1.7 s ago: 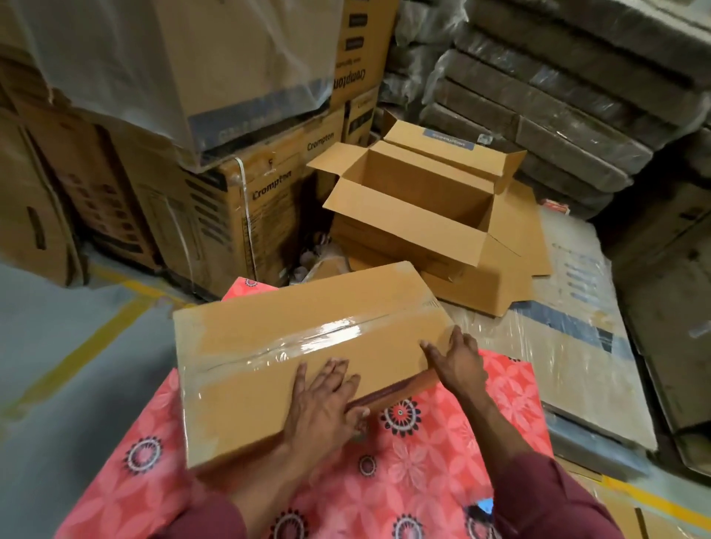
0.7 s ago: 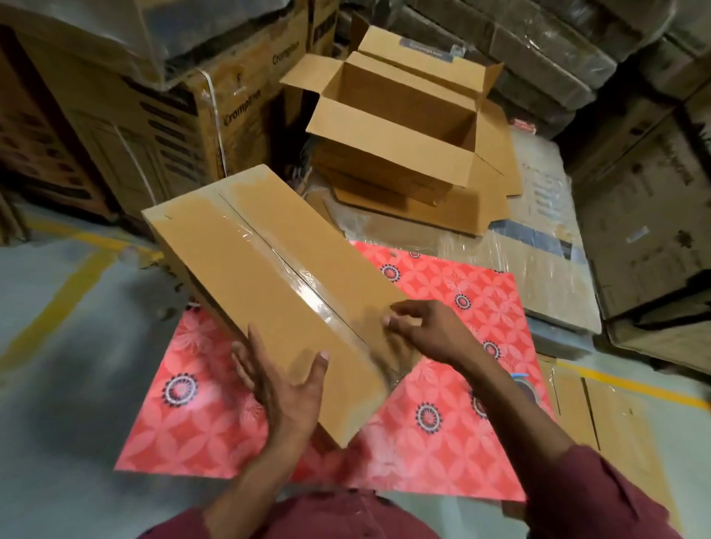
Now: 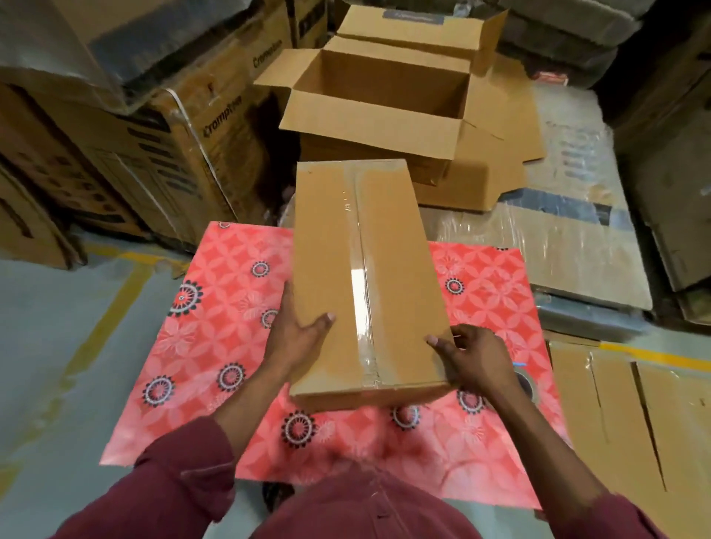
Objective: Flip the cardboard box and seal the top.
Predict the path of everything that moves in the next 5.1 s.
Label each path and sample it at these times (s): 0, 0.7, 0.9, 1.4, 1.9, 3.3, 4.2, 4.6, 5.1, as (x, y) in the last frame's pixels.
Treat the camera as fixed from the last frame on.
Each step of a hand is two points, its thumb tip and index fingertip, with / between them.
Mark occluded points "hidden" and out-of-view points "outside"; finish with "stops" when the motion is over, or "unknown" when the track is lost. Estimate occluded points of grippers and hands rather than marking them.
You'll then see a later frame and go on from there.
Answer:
blue tape dispenser with tape roll: (523, 383) (505, 390) (509, 393) (514, 402) (363, 460) (400, 403) (386, 404) (395, 408) (503, 398)
left hand: (335, 313)/(298, 275) (448, 335)/(422, 302) (454, 334)/(427, 300) (426, 359)/(438, 373) (323, 404)/(343, 419) (295, 390)/(295, 405) (314, 388)/(318, 368) (345, 428)/(344, 377) (345, 428)/(345, 378)
right hand: (427, 335)/(448, 353) (505, 382)/(486, 368) (511, 391)/(496, 376) (520, 387)/(513, 363) (390, 438)/(366, 374) (407, 398)/(383, 339) (391, 407)/(380, 349) (407, 405)/(370, 386) (514, 396)/(467, 378)

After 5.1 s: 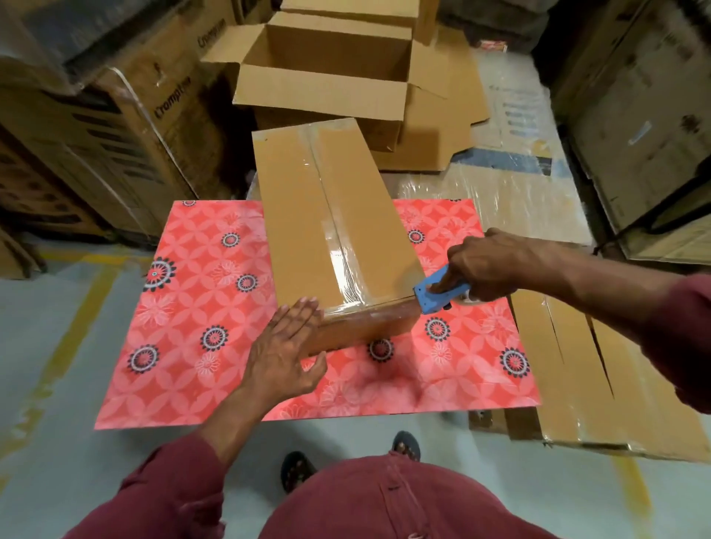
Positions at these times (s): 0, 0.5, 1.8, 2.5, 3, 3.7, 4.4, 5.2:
taped brown cardboard box: (331, 231) (337, 232) (339, 231) (349, 231) (359, 230) (322, 224) stops
blue tape dispenser with tape roll: (449, 290) (470, 281) (486, 292) (488, 336) (483, 323) (484, 316) stops
left hand: (323, 350)/(318, 307) (323, 353)/(318, 307) (432, 332)/(421, 285) (455, 327)/(430, 295) (457, 306)/(435, 293) (445, 273)/(427, 286) (447, 277)/(437, 283) (444, 268)/(451, 248)
right hand: (461, 294)/(422, 287) (483, 287)/(445, 279) (493, 295)/(459, 287) (493, 331)/(473, 326) (487, 319)/(462, 308) (440, 338)/(446, 291) (392, 348)/(420, 304) (420, 303)/(424, 296)

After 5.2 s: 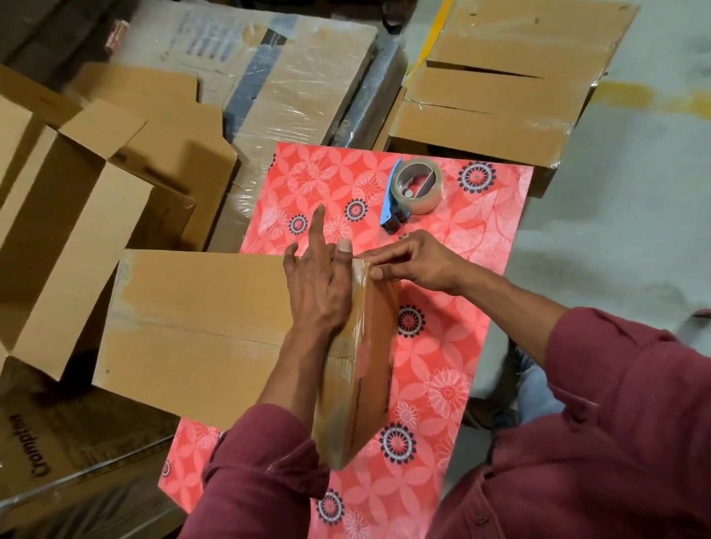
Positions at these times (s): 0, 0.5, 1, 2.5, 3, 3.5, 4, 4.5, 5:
taped brown cardboard box: (244, 342) (243, 345) (237, 349) (234, 364) (234, 368) (230, 369) (229, 373) (230, 368) (223, 375)
left hand: (338, 238)/(318, 210) (341, 236)/(323, 210) (347, 239)/(334, 218) (353, 478)/(298, 407) (350, 461)/(297, 404) (350, 437)/(297, 392) (345, 469)/(298, 407) (326, 451)/(293, 417) (318, 462)/(300, 423)
right hand: (371, 275)/(365, 261) (358, 288)/(353, 252) (352, 315)/(348, 240) (359, 420)/(317, 373) (357, 414)/(319, 375) (360, 425)/(317, 381) (354, 445)/(316, 382) (352, 443)/(313, 389) (341, 448)/(314, 390)

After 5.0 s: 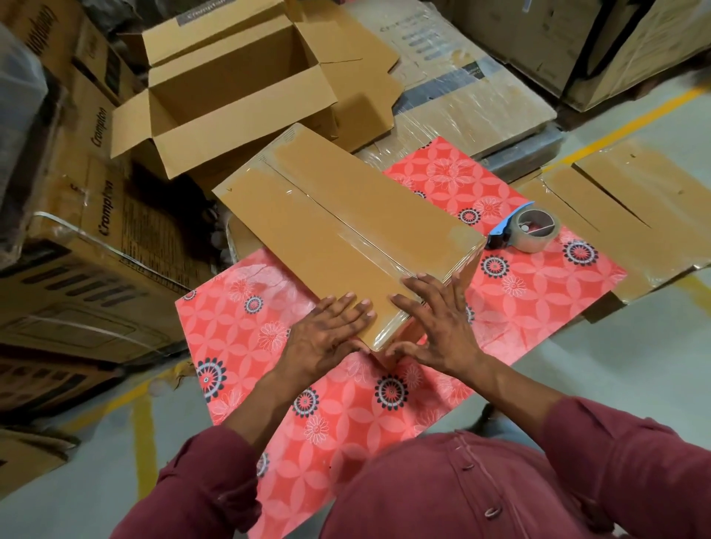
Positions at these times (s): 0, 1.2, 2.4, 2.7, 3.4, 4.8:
taped brown cardboard box: (349, 236) (345, 243) (355, 259) (416, 228) (669, 203) (586, 229)
left hand: (364, 340)/(370, 307) (305, 247)/(291, 237) (364, 230)/(380, 236) (499, 196)/(500, 219) outside (653, 193)/(635, 199)
right hand: (389, 341)/(396, 292) (404, 238)/(394, 219) (449, 182)/(446, 178) (595, 142)/(609, 141) outside (686, 177)/(676, 176)

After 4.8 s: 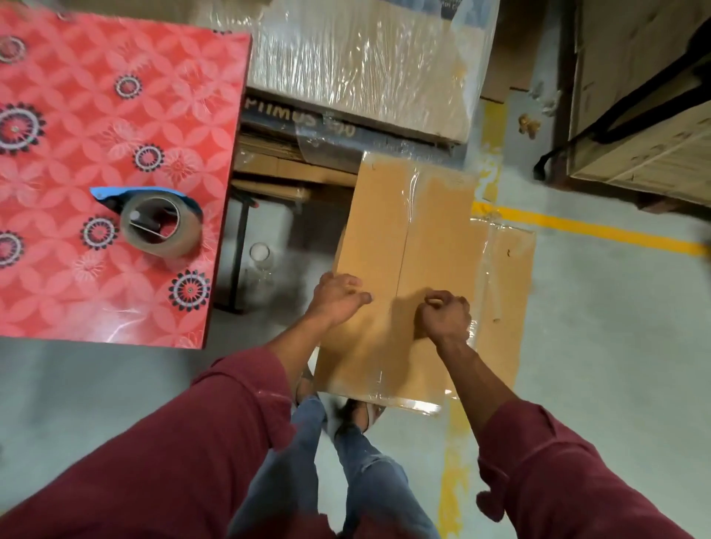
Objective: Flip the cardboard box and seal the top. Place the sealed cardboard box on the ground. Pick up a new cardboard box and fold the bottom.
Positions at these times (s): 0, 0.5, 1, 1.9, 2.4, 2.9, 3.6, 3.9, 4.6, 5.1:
taped brown cardboard box: (402, 283) (434, 214) stops
left hand: (370, 296)/(363, 288) (224, 283)/(225, 278) outside outside outside outside outside outside outside outside
right hand: (424, 309)/(422, 300) (280, 289)/(282, 278) outside outside outside outside outside outside outside outside

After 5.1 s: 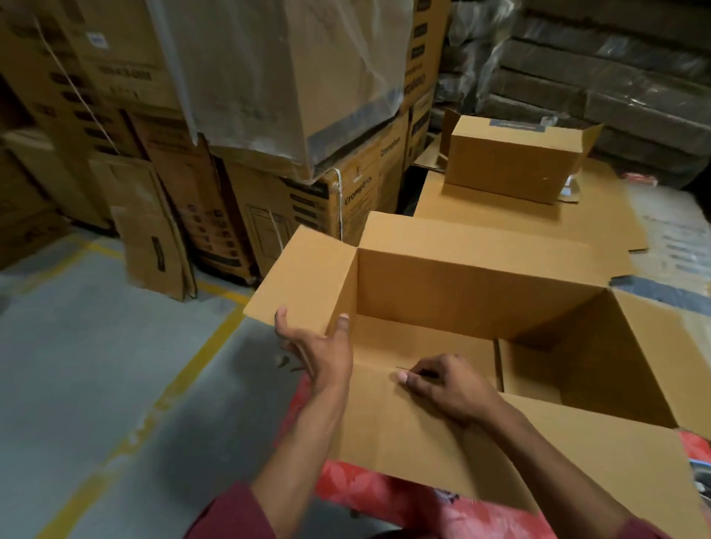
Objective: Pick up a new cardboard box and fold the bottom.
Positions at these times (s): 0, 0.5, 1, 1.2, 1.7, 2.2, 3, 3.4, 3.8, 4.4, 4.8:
untaped Crompton cardboard box: (472, 350) (486, 351) (488, 343) (488, 343) (471, 341) (473, 347) (501, 317) (492, 319) (482, 321) (490, 315) (484, 335)
left hand: (344, 319)/(283, 309) (458, 358)/(428, 321) (470, 372)/(442, 346) (470, 370)/(443, 352) (470, 370)/(442, 353) (470, 368)/(433, 351) (499, 265)/(484, 254) (470, 268)/(463, 262) (498, 235)/(482, 222) (520, 228)/(514, 222) (485, 311)/(503, 305)
right hand: (397, 370)/(412, 383) (453, 359)/(444, 358) (604, 387)/(694, 399) (656, 384)/outside (577, 421)/(626, 386) (590, 517)/(557, 383) (544, 307)/(548, 301) (512, 329)/(514, 325) (521, 328)/(520, 325) (535, 321)/(532, 320) (606, 316)/(606, 297)

